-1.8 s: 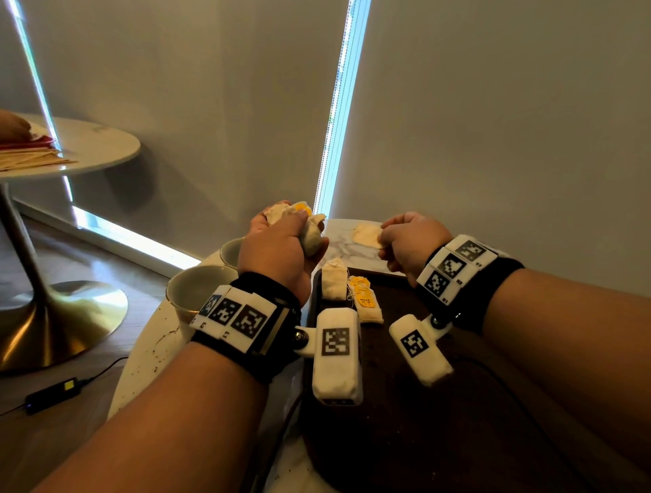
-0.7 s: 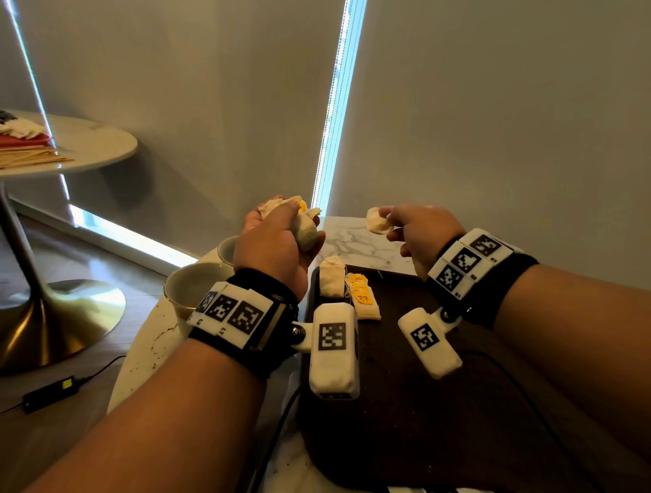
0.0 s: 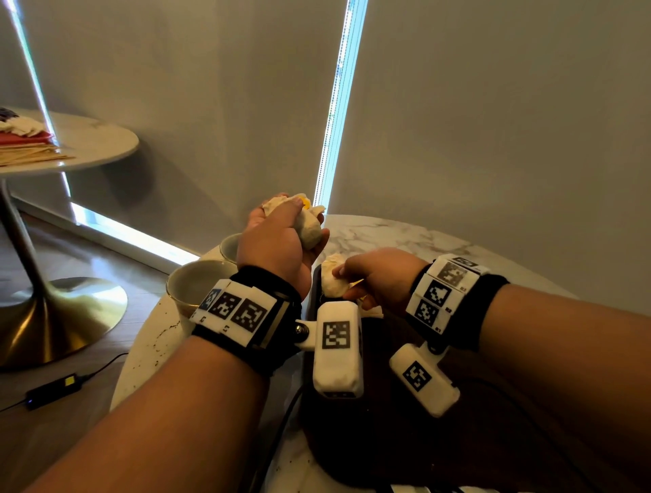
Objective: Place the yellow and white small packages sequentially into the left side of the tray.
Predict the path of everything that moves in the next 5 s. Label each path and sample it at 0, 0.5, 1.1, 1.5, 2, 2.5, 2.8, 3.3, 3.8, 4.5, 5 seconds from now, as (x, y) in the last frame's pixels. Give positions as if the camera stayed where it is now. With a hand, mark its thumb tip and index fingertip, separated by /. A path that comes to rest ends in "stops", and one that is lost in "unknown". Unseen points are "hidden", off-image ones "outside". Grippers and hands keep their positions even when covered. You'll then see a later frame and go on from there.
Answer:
bunch of tea bags: (301, 215) (302, 215) (309, 225) (314, 218) (304, 215) (302, 218) (300, 212) (303, 213) (303, 212) (308, 222) (322, 223)
white tea bag: hidden hidden hidden (333, 232) (339, 220) (347, 223) (358, 239) (335, 279) (337, 282) (330, 285) (337, 286)
left hand: (298, 202)/(291, 197) (300, 202)/(293, 197) (303, 222)/(304, 200) (318, 221)/(308, 205) (327, 217)/(307, 202) (313, 220)/(298, 204) (302, 213)/(293, 195) (304, 212)/(296, 196) (304, 212)/(295, 198) (301, 210)/(309, 204) (315, 218)/(317, 205)
right hand: (340, 271)/(340, 274) (350, 269)/(342, 270) (341, 273)/(332, 276) (344, 215)/(349, 225) (339, 240)/(352, 230) (358, 240)/(350, 227) (369, 244)/(361, 231) (343, 277)/(338, 271) (348, 282)/(340, 271) (340, 284)/(334, 284) (361, 228)/(355, 239)

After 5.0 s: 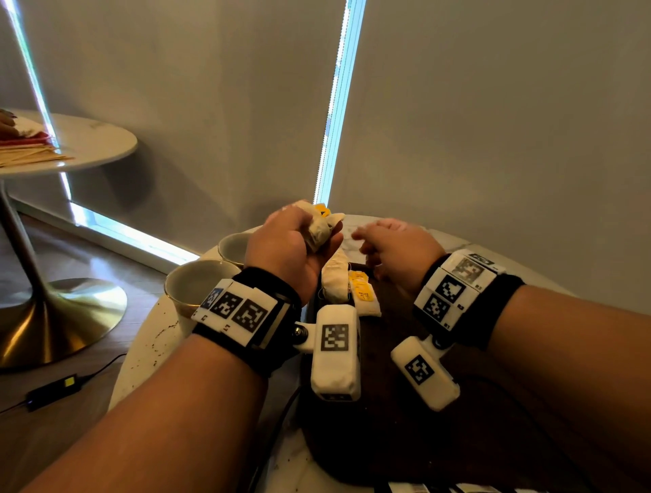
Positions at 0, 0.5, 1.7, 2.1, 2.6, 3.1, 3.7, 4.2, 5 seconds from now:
bunch of tea bags: (319, 223) (323, 222) (312, 217) (308, 218) (311, 222) (313, 223) (314, 223) (314, 225) (325, 241)
white tea bag: hidden (337, 234) (345, 235) (347, 236) (353, 264) (331, 288) (336, 285) (328, 289) (335, 288)
tea bag with yellow tag: hidden hidden hidden hidden hidden hidden hidden (317, 214) (342, 230)
left hand: (313, 218)/(315, 205) (336, 221)/(333, 212) (336, 231)/(315, 206) (333, 230)/(312, 205) (316, 208)/(299, 202) (315, 206)/(300, 203) (314, 207)/(303, 203) (308, 205)/(307, 209) (330, 214)/(338, 211)
right hand: (358, 227)/(353, 238) (347, 218)/(341, 211) (357, 223)/(357, 222) (353, 249)/(360, 230) (364, 268)/(349, 253) (346, 292)/(331, 280) (357, 282)/(344, 274) (337, 289)/(327, 287) (347, 216)/(348, 234)

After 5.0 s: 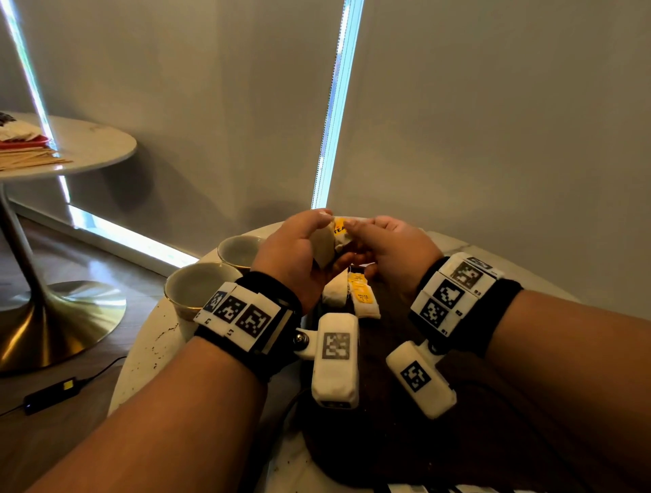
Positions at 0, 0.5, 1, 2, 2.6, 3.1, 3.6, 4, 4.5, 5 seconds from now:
bunch of tea bags: (324, 244) (325, 248) (322, 250) (322, 247) (323, 248) (324, 248) (321, 247) (326, 247) (325, 234) (319, 230)
tea bag with yellow tag: (341, 233) (346, 241) (356, 241) (378, 285) (366, 307) stops
left hand: (329, 216)/(337, 214) (330, 224)/(334, 216) (327, 223)/(328, 217) (336, 230)/(334, 224) (333, 225)/(333, 221) (332, 224)/(332, 222) (323, 219)/(331, 225) (320, 238)/(333, 231) (338, 242)/(337, 232) (337, 243)/(333, 223)
right hand: (346, 219)/(347, 237) (342, 228)/(353, 230) (357, 231)/(357, 231) (376, 271)/(371, 266) (363, 293)/(361, 291) (361, 281)/(357, 281) (356, 298)/(353, 305) (358, 250)/(359, 261) (337, 256)/(345, 249) (348, 253)/(361, 243)

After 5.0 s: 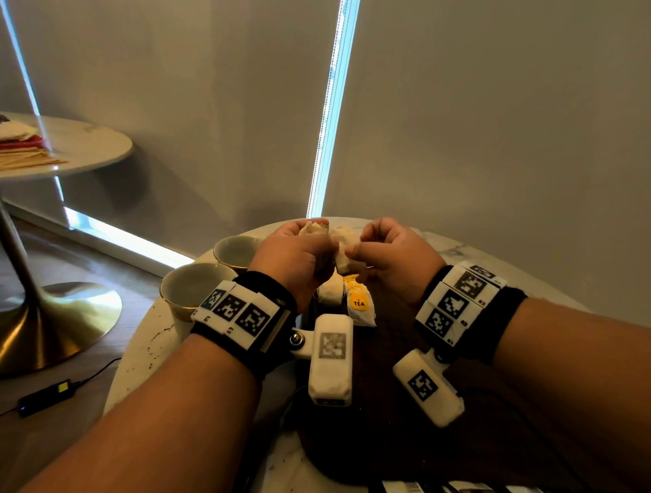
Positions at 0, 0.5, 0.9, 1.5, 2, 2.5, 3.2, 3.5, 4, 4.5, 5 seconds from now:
bunch of tea bags: (314, 231) (312, 243) (308, 241) (309, 241) (307, 239) (324, 243) (323, 258) (323, 261) (324, 264) (301, 233) (302, 232)
white tea bag: (347, 251) (347, 274) (327, 297) (330, 294) (324, 298) (331, 299) (331, 299) (331, 299) (331, 299) (331, 299) hidden
white tea bag: hidden hidden hidden hidden hidden hidden (338, 251) (346, 246) (346, 246) (343, 272) (330, 295)
left hand: (332, 244)/(328, 224) (316, 220)/(312, 215) (310, 214)/(305, 213) (309, 214)/(304, 214) (303, 217)/(311, 218) (324, 244)/(329, 226) (340, 234)/(340, 233) (345, 227)/(337, 226) (340, 238)/(339, 236) (302, 211)/(309, 198) (308, 210)/(308, 211)
right hand: (343, 254)/(357, 243) (355, 267)/(338, 260) (333, 288)/(328, 291) (348, 272)/(339, 271) (327, 291)/(323, 291) (347, 235)/(348, 242) (344, 248)/(349, 248) (356, 239)/(359, 242) (348, 248)/(347, 231) (348, 268)/(348, 266) (329, 284)/(333, 283)

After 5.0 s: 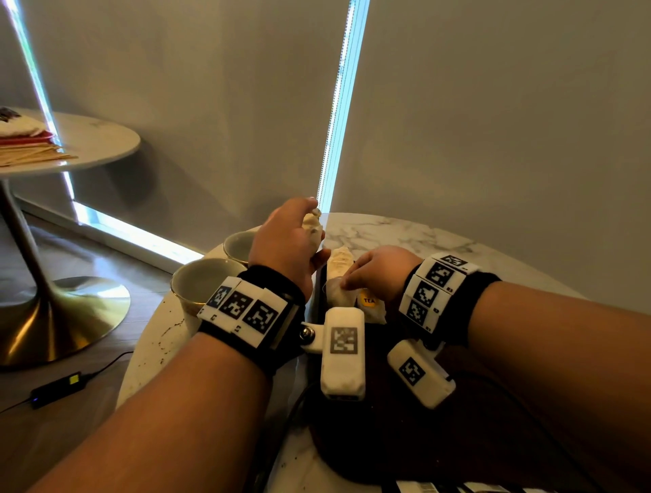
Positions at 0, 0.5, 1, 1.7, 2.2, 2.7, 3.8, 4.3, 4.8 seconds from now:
bunch of tea bags: (312, 228) (311, 228) (312, 229) (326, 247) (327, 255) (337, 259) (318, 232) stops
white tea bag: hidden hidden hidden hidden (339, 258) (361, 250) (336, 292) (341, 292) (334, 293)
left hand: (319, 204)/(319, 206) (316, 205)/(318, 207) (315, 208)/(316, 210) (313, 210)/(339, 226) (328, 217)/(349, 230) (354, 236)/(356, 233) (323, 218)/(333, 213) (324, 222)/(334, 217) (320, 216)/(331, 217)
right hand: (339, 281)/(343, 279) (336, 284)/(333, 289) (332, 284)/(330, 290) (348, 241)/(343, 221) (340, 257)/(343, 251) (366, 233)/(369, 226) (336, 295)/(336, 294) (345, 283)/(348, 281) (339, 295)/(330, 298)

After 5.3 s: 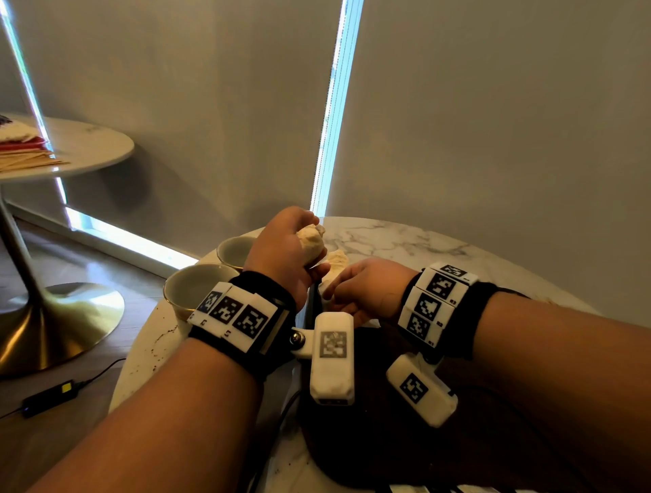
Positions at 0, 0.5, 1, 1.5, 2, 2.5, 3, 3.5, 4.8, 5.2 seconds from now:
bunch of tea bags: (310, 243) (324, 253) (331, 263) (330, 262) (333, 266) (330, 265) (314, 241) (317, 243) (316, 246) (329, 254)
white tea bag: hidden hidden (345, 247) (349, 250) (353, 249) (352, 250) (354, 279) (335, 297) (328, 296) (335, 300)
left hand: (311, 223)/(325, 223) (316, 215)/(336, 231) (326, 216)/(348, 233) (343, 234)/(350, 238) (343, 240)/(347, 240) (341, 235)/(344, 238) (321, 216)/(332, 223) (318, 215)/(333, 224) (312, 213)/(330, 223) (317, 212)/(336, 226)
right hand: (330, 295)/(329, 297) (348, 228)/(348, 238) (341, 257)/(348, 249) (352, 242)/(354, 240) (360, 248)/(360, 221) (360, 253)/(373, 231) (366, 289)/(346, 263) (337, 291)/(338, 290) (335, 293)/(330, 297) (362, 231)/(357, 246)

